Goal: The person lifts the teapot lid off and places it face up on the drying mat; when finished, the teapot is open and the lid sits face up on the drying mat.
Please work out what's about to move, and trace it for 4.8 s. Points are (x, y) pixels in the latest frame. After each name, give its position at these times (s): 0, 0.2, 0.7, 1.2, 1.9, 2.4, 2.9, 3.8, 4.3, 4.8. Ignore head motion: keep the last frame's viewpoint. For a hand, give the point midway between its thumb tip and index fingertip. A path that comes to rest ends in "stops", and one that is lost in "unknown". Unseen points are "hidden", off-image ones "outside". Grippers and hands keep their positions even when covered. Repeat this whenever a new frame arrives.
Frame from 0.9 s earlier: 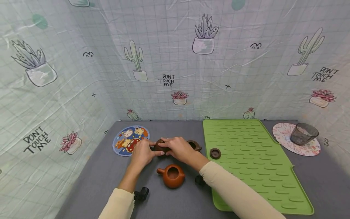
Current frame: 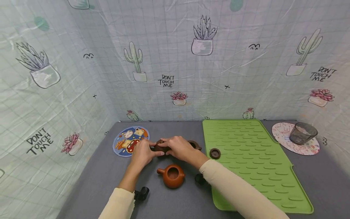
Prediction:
dark brown teapot lid: (161, 144) (161, 143) (162, 143) (164, 142) (165, 137) (167, 135) (167, 133) (173, 127) (180, 124) (188, 122)
right hand: (160, 150) (160, 149) (160, 146) (162, 143) (165, 136) (168, 135) (166, 135) (173, 131) (180, 127) (188, 126)

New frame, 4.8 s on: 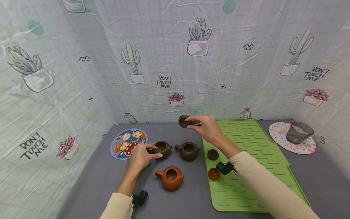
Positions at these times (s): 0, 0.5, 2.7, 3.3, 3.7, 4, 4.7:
dark brown teapot lid: (184, 121) (190, 120) (205, 121) (207, 124) (208, 128) (208, 131) (208, 137)
right hand: (185, 125) (191, 123) (207, 124) (209, 126) (210, 130) (209, 133) (209, 138)

